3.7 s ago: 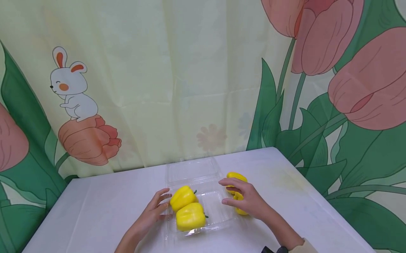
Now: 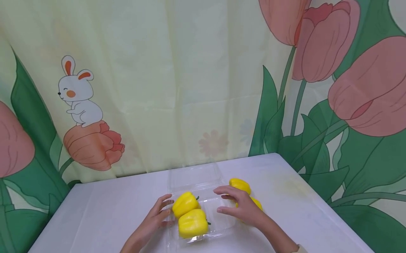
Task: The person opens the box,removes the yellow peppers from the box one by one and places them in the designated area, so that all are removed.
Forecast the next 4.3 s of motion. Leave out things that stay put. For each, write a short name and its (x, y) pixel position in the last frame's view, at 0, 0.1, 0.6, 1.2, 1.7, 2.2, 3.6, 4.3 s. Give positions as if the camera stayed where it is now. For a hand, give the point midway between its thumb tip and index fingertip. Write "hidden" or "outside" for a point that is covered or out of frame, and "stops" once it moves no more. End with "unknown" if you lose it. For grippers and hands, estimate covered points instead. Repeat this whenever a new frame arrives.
yellow bell pepper: (193, 223) (193, 223) (193, 223) (193, 223) (193, 223) (192, 223) (198, 215) (204, 205)
right hand: (218, 201) (217, 202) (208, 205) (200, 209) (195, 213) (194, 220) (201, 211) (207, 203)

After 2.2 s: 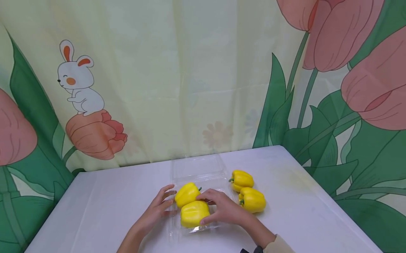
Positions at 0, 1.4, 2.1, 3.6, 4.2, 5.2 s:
yellow bell pepper: (195, 214) (202, 207) (209, 198) (218, 188) (219, 187) (222, 183)
right hand: (199, 212) (205, 204) (212, 196) (222, 185) (224, 184) (228, 181)

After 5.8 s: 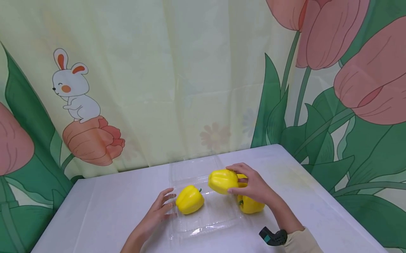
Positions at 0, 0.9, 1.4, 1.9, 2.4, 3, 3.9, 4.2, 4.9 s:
yellow bell pepper: (223, 182) (227, 179) (227, 179) (228, 179) (228, 178) (231, 176) (241, 173) (242, 172) (246, 171)
right hand: (229, 180) (232, 177) (233, 177) (234, 176) (234, 176) (237, 174) (246, 170) (249, 169) (252, 168)

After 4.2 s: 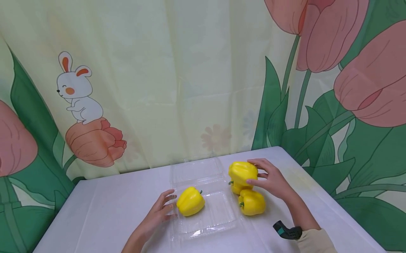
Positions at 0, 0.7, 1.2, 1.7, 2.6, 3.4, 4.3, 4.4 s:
yellow bell pepper: (243, 174) (246, 173) (248, 172) (251, 171) (255, 169) (257, 169) stops
right hand: (250, 171) (253, 170) (255, 169) (258, 168) (261, 167) (263, 167) stops

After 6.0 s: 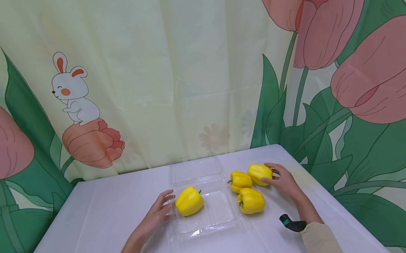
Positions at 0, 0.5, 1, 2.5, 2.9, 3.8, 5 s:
right hand: (266, 171) (266, 169) (267, 166) (236, 173) (228, 177) (213, 182) (199, 190)

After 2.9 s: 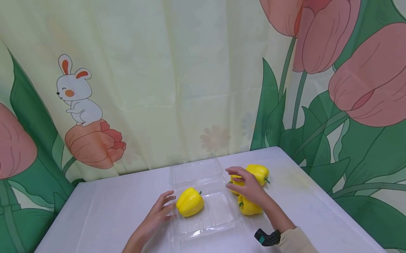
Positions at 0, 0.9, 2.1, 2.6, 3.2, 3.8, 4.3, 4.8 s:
right hand: (228, 178) (213, 183) (200, 191) (197, 193) (195, 196) (195, 199) stops

